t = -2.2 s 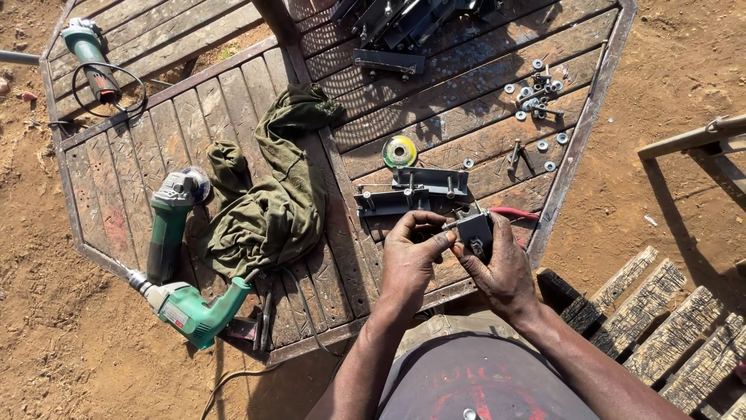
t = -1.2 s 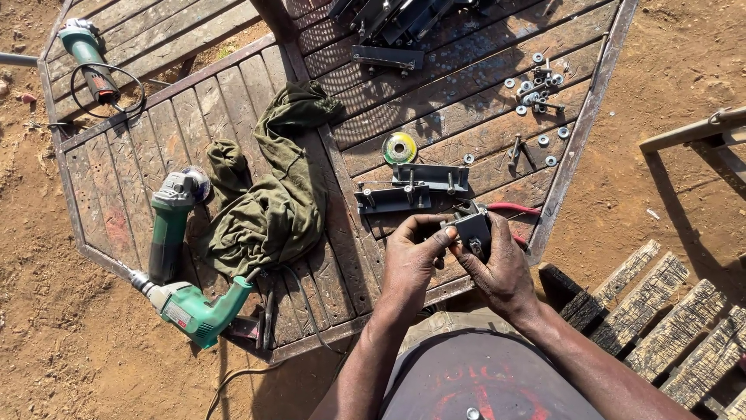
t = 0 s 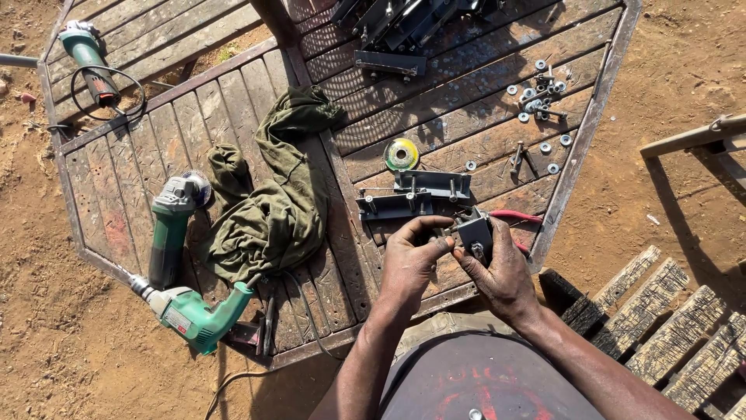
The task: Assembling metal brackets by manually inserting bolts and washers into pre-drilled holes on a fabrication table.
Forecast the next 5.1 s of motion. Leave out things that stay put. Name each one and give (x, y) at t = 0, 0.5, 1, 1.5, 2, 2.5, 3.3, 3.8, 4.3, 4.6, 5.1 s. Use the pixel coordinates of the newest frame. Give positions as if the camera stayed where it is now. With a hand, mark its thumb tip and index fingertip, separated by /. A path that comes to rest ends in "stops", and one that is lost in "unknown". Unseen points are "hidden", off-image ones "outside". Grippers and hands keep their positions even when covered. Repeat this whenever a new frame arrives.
dark grey angle bracket with bolts: (473, 234) (463, 226) (452, 223) (450, 215) (455, 208) (460, 232) (452, 242) stops
left hand: (459, 242)/(451, 225) (415, 209)/(429, 207) (397, 210)/(412, 202) (408, 200)/(424, 203) (379, 215)/(378, 208) (400, 230)/(407, 214) (412, 221)/(411, 219) (411, 224)/(411, 216) (413, 221)/(406, 208) (415, 230)/(412, 213) (419, 230)/(413, 208)
right hand: (455, 249)/(478, 221) (443, 241)/(465, 214) (429, 236)/(453, 210) (431, 232)/(453, 207) (439, 209)/(439, 203) (461, 200)/(439, 211) (431, 213)/(434, 221) stops

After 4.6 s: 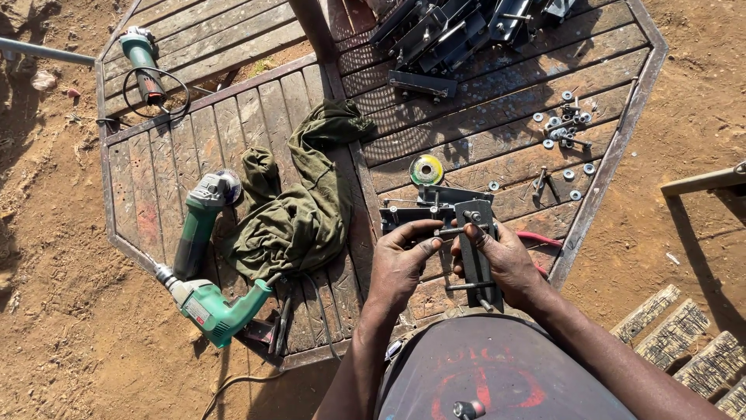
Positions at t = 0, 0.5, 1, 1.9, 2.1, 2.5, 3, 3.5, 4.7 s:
left hand: (441, 240)/(439, 223) (445, 239)/(441, 218) (444, 236)/(445, 223) (449, 238)/(444, 228) (446, 236)/(443, 228) (443, 238)/(447, 238) (444, 234)/(441, 224) (451, 242)/(443, 214) (414, 237)/(424, 218)

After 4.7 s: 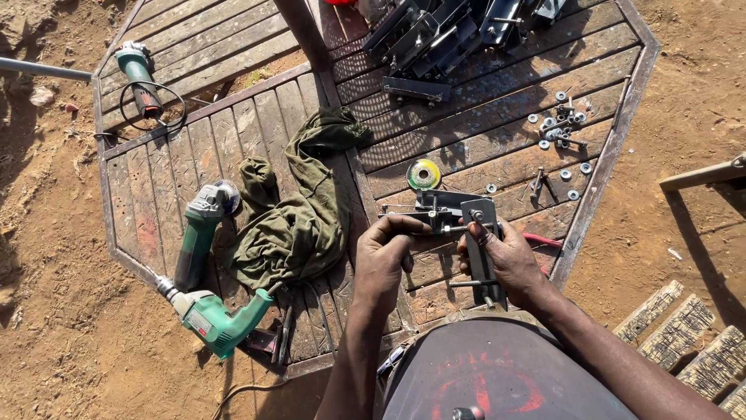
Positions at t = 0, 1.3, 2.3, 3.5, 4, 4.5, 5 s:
dark grey angle bracket with bolts: (483, 253) (484, 245) (471, 309) (476, 288) stops
small steel nut: (446, 229) hidden (434, 275) (446, 248) (452, 242) (445, 244) (452, 242)
left hand: (413, 244)/(423, 224) (449, 279)/(438, 272) (441, 339)/(432, 320) (436, 314)/(432, 301) (438, 311)/(436, 284) (433, 313)/(432, 296) (434, 307)/(435, 294)
right hand: (468, 223)/(466, 229) (469, 205)/(467, 215) (459, 276)/(451, 269) (468, 251)/(453, 250) (477, 244)/(463, 242) stops

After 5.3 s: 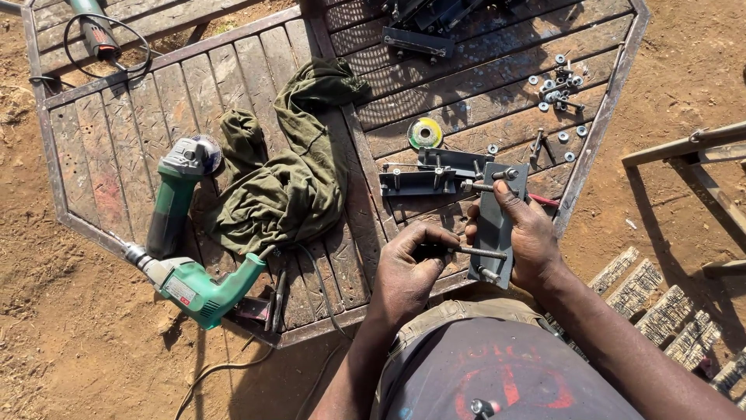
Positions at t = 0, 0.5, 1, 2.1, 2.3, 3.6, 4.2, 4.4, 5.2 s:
dark grey angle bracket with bolts: (497, 225) (493, 224) (493, 225) (477, 227) (474, 229) (496, 236) (515, 230) (514, 232) (503, 233)
small steel nut: (467, 186) (465, 186) (464, 187) (449, 189) (443, 191) (464, 196) (485, 191) (483, 194) (474, 196)
small steel nut: (453, 247) (449, 246) (446, 249) (432, 249) (437, 251) (464, 263) (483, 257) hidden hidden
left hand: (450, 255)/(456, 243) (450, 253)/(454, 235) (449, 255)/(452, 237) (430, 255)/(436, 240) (433, 258)/(442, 248) (460, 262)/(462, 255) (483, 266)/(484, 249) (484, 257)/(476, 243) (472, 269)/(476, 261)
right hand: (496, 187)/(477, 190) (491, 183)/(478, 196) (490, 184)/(479, 199) (473, 187)/(459, 194) (468, 190)/(453, 193) (491, 195)/(472, 198) (512, 190)/(493, 195) (509, 193)/(490, 197) (497, 195)/(480, 201)

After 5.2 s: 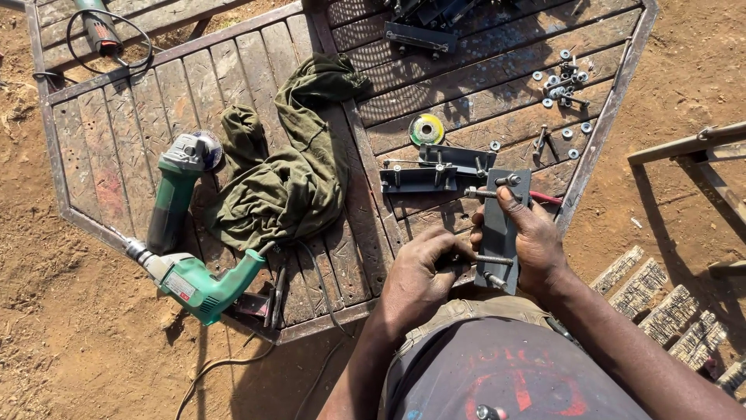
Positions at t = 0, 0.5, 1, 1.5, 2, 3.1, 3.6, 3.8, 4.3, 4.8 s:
dark grey angle bracket with bolts: (501, 230) (496, 228) (493, 221) (502, 224) (508, 229) (537, 233) (536, 233) (535, 234) (525, 228) (507, 228)
small steel nut: (472, 192) (474, 185) (476, 175) (489, 172) (498, 173) (528, 178) (526, 181) (524, 181) (513, 176) (488, 183)
small steel nut: hidden hidden hidden (470, 237) (484, 245) (519, 250) (518, 252) (517, 253) hidden hidden
left hand: (469, 266)/(473, 258) (467, 229)/(460, 238) (470, 229)/(462, 237) (487, 244)/(475, 229) (498, 257)/(495, 229) (522, 267)/(538, 237) (520, 266)/(535, 247) (529, 262)/(521, 244) (489, 258)/(512, 238) (496, 256)/(483, 233)
right hand: (496, 191)/(478, 197) (499, 187)/(481, 203) (494, 184)/(470, 205) (514, 176)/(476, 180) (522, 176)/(479, 180) (554, 184)/(510, 185) (552, 186)/(507, 186) (551, 184)/(505, 186) (538, 180)/(496, 182) (519, 183)/(484, 191)

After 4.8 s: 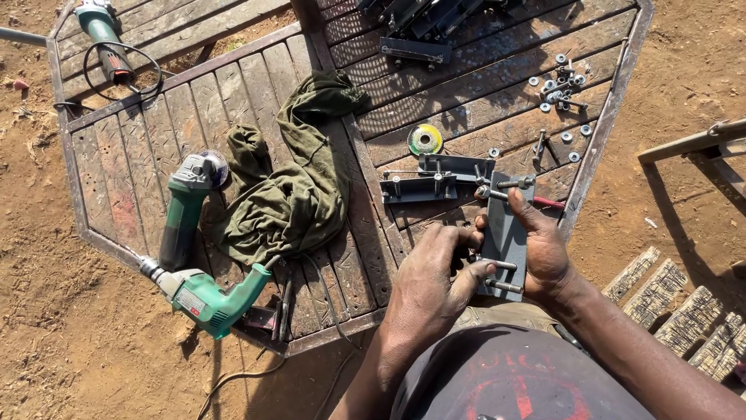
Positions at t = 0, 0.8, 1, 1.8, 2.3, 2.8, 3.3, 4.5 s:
dark grey angle bracket with bolts: (505, 236) (509, 247) (507, 249) (543, 228) (586, 185) (624, 170) (635, 148) (607, 160)
small steel nut: (484, 191) (484, 204) (484, 206) (519, 185) hidden hidden hidden hidden
small steel nut: hidden (479, 273) (494, 258) (535, 214) (553, 195) (591, 175) (600, 154) hidden
left hand: (490, 265)/(477, 242) (487, 287)/(492, 265) (472, 298)/(503, 276) (532, 229)/(527, 221) (548, 120)/(561, 114) (549, 94)/(563, 82) (553, 100)/(560, 98) (573, 172)/(574, 160)
right hand: (514, 191)/(481, 200) (515, 203)/(482, 230) (515, 205)/(481, 236) (553, 188)/(524, 205) (596, 153)/(566, 163) (636, 144)/(614, 148) (648, 127)/(620, 132) (607, 128)/(602, 134)

